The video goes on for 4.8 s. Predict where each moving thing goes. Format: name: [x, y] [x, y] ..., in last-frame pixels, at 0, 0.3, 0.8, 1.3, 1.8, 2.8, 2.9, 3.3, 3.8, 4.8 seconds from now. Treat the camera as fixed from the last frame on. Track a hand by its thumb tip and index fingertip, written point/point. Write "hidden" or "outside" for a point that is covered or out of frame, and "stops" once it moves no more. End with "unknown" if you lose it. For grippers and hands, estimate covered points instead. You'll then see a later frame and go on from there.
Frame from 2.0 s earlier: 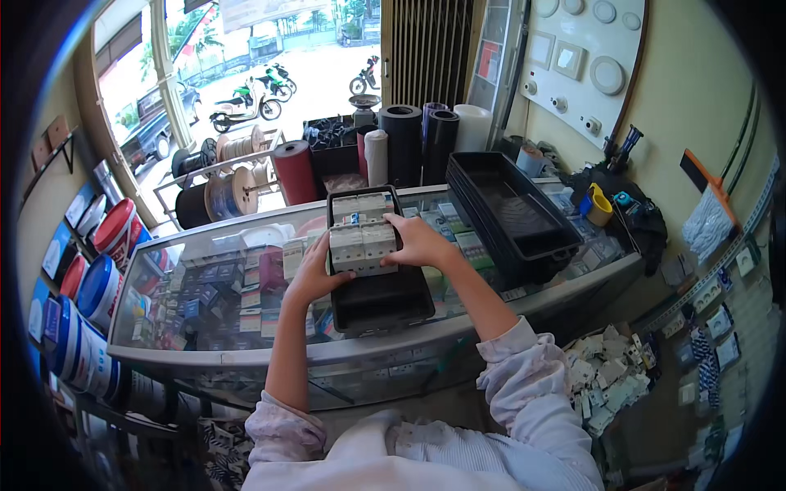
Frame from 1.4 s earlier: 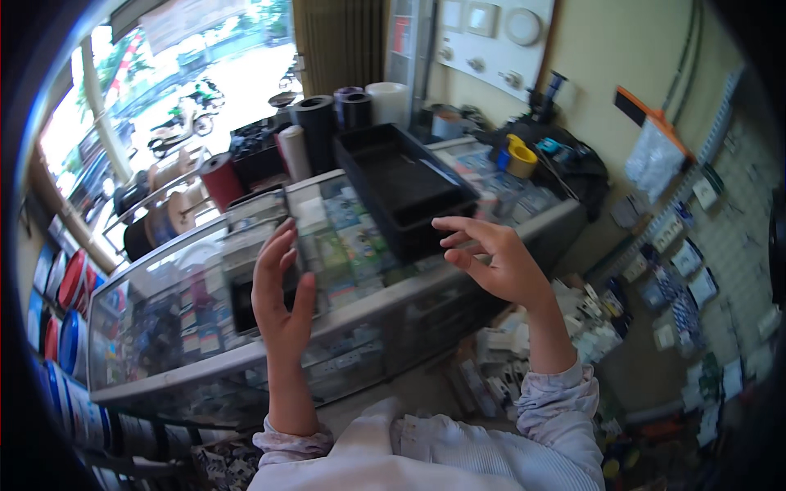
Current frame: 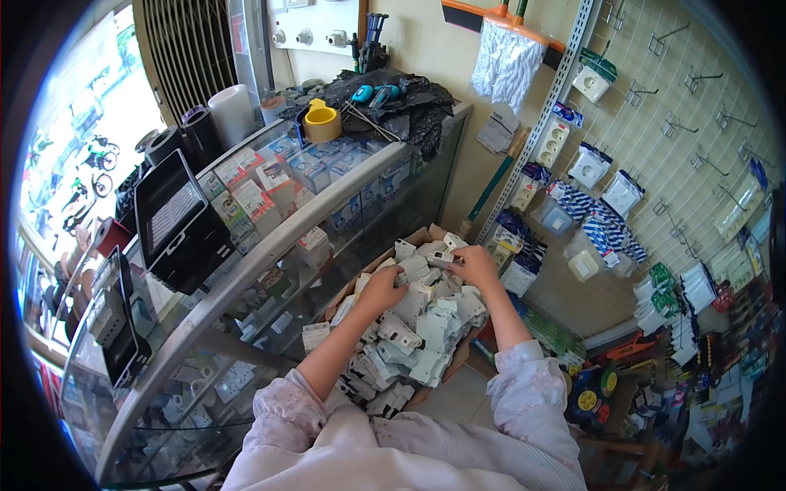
white circuit breaker with blue switch: hidden hidden hidden hidden hidden hidden hidden hidden [407, 277] [146, 334]
left hand: [407, 287]/[401, 270] [405, 276]/[398, 258] [399, 295]/[396, 275] [323, 316]/[316, 292] [330, 361]/[305, 321] [323, 355]/[305, 321] [322, 354]/[304, 321] [320, 349]/[306, 317] [316, 346]/[299, 315] [162, 363]/[140, 347]
right hand: [449, 269]/[454, 257] [452, 257]/[456, 245] [445, 292]/[448, 279] [395, 340]/[390, 314] [364, 342]/[363, 303] [414, 282]/[408, 267] [416, 291]/[414, 276] [415, 312]/[410, 289] [414, 290]/[416, 270] [155, 350]/[139, 300]

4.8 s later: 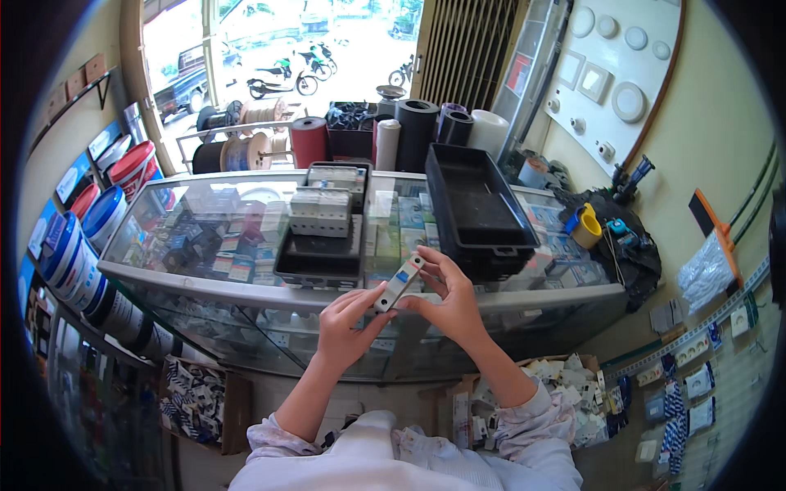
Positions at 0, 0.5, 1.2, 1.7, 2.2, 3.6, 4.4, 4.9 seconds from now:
white circuit breaker with blue switch: [400, 282] [367, 232] [364, 212] [363, 211] [366, 206] hidden hidden hidden
left hand: [390, 315]/[382, 286] [346, 267]/[343, 236] [324, 229]/[307, 186] [325, 231]/[308, 189] [325, 230]/[307, 189] [442, 336]/[455, 307] [551, 402]/[553, 386] [553, 402]/[556, 381]
right hand: [399, 302]/[418, 250] [355, 258]/[376, 207] [354, 236]/[367, 195] [356, 234]/[366, 191] [359, 224]/[368, 185] [508, 345]/[513, 308] [594, 419]/[600, 411] [582, 407]/[604, 387]

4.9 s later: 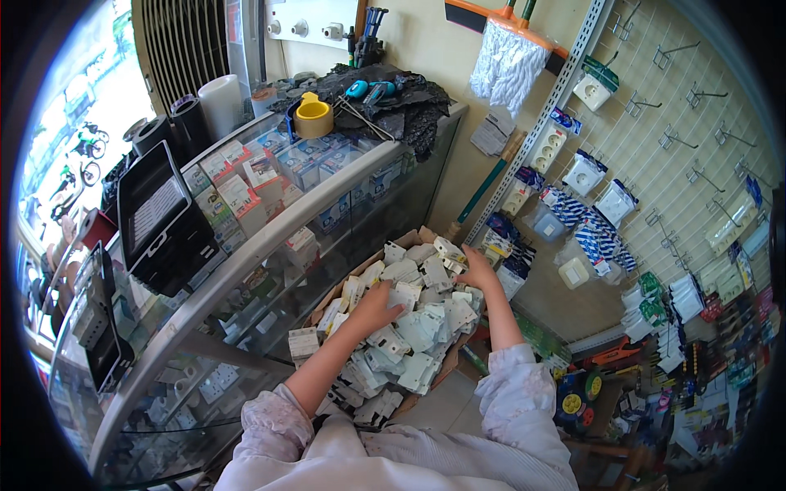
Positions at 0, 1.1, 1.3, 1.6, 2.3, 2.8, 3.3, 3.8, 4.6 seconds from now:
left hand: [401, 307]/[390, 283] [392, 301]/[384, 289] [389, 298]/[381, 286] [379, 292]/[371, 279] [344, 280]/[338, 268] [307, 325]/[298, 304] [319, 372]/[303, 325] [318, 370]/[302, 326] [309, 361]/[269, 333]
right hand: [453, 282]/[463, 245] [453, 271]/[452, 260] [440, 247]/[441, 238] [416, 264]/[416, 242] [406, 252]/[408, 245] [396, 284]/[394, 267] [416, 318]/[416, 302] [481, 322]/[485, 308] [468, 317]/[469, 298]

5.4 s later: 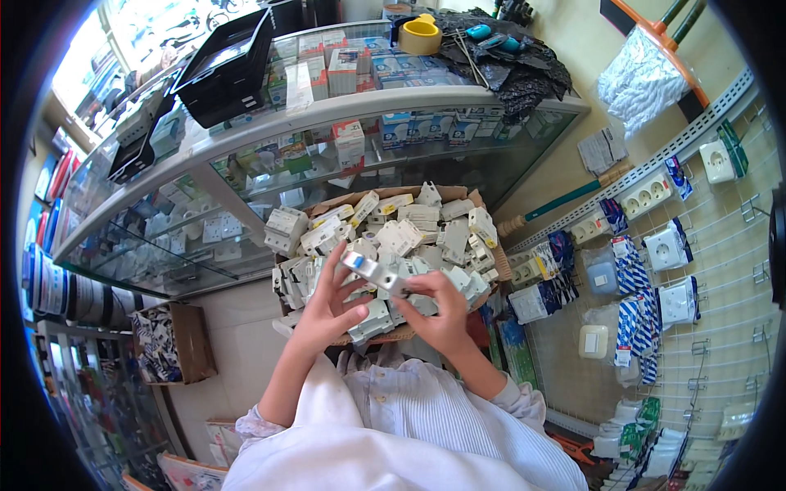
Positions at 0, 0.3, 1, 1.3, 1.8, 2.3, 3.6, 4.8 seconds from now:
white circuit breaker with blue switch and red stripe: [372, 271] [347, 278] [326, 280] [327, 280] [329, 280] [328, 279] [326, 284] [182, 266]
grey circuit breaker with blue switch: hidden hidden hidden hidden hidden hidden [406, 300] [191, 265]
pale blue-grey circuit breaker: hidden [411, 273] [394, 272] [431, 251] [434, 249] [445, 243] [445, 243] hidden
pale blue-grey circuit breaker: hidden hidden hidden hidden [408, 281] [402, 284] [392, 246] hidden
left hand: [366, 303]/[344, 246] [348, 292]/[328, 252] [324, 296]/[308, 252] [324, 299]/[310, 252] [329, 300]/[316, 250] [329, 302]/[315, 252] [327, 307]/[315, 261] [192, 288]/[178, 241]
right hand: [400, 297]/[414, 276] [374, 318]/[382, 277] [400, 283]/[404, 259] [446, 261]/[439, 236] [425, 275]/[423, 246] [417, 314]/[393, 279] [424, 319]/[400, 287] [205, 270]/[189, 255]

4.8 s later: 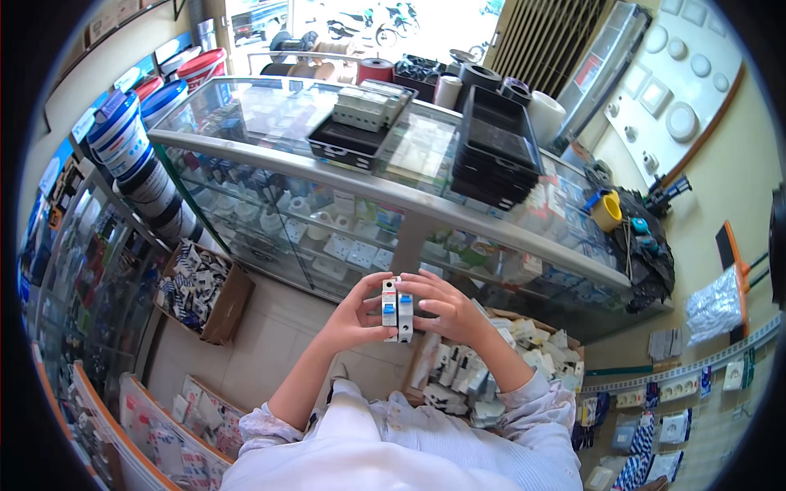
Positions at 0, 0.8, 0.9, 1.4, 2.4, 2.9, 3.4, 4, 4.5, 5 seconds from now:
white circuit breaker with blue switch and red stripe: [389, 307] [286, 247] [285, 247] [276, 246] [290, 206] [334, 119] [341, 119] stops
grey circuit breaker with blue switch: [405, 314] [301, 238] [298, 238] [296, 233] [301, 208] [346, 120] [356, 121] [362, 124] [361, 126] [353, 121]
left hand: [395, 335]/[395, 280] [297, 280]/[290, 225] [296, 280]/[290, 225] [288, 271]/[283, 217] [301, 227]/[309, 191] [353, 135]/[337, 112] [334, 130]/[337, 116] [336, 131]/[340, 122] [335, 131]/[340, 126] [326, 122]/[330, 109]
right hand: [412, 324]/[419, 310] [288, 272]/[308, 234] [285, 272]/[305, 232] [292, 251]/[306, 224] [324, 218]/[292, 181] [341, 148]/[347, 106] [357, 133]/[363, 109] [368, 142]/[381, 120] [366, 142]/[380, 135] [382, 146]/[405, 132]

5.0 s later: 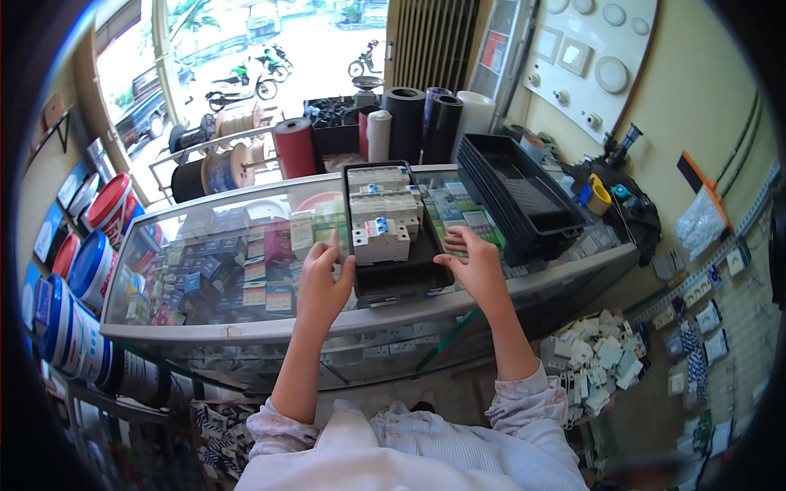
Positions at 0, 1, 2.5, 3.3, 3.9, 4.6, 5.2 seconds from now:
white circuit breaker with blue switch and red stripe: hidden hidden hidden hidden hidden [615, 343] [501, 286]
left hand: [351, 260]/[343, 237] [576, 354]/[585, 343] [561, 374]/[582, 346] [561, 374]/[581, 347] [562, 375]/[582, 348] [597, 331]/[607, 316] [473, 291]/[477, 267]
right hand: [435, 261]/[448, 234] [615, 383]/[618, 377] [593, 388]/[610, 389] [593, 391]/[608, 380] [601, 394]/[606, 381] [609, 353]/[628, 352] [516, 308]/[531, 302]

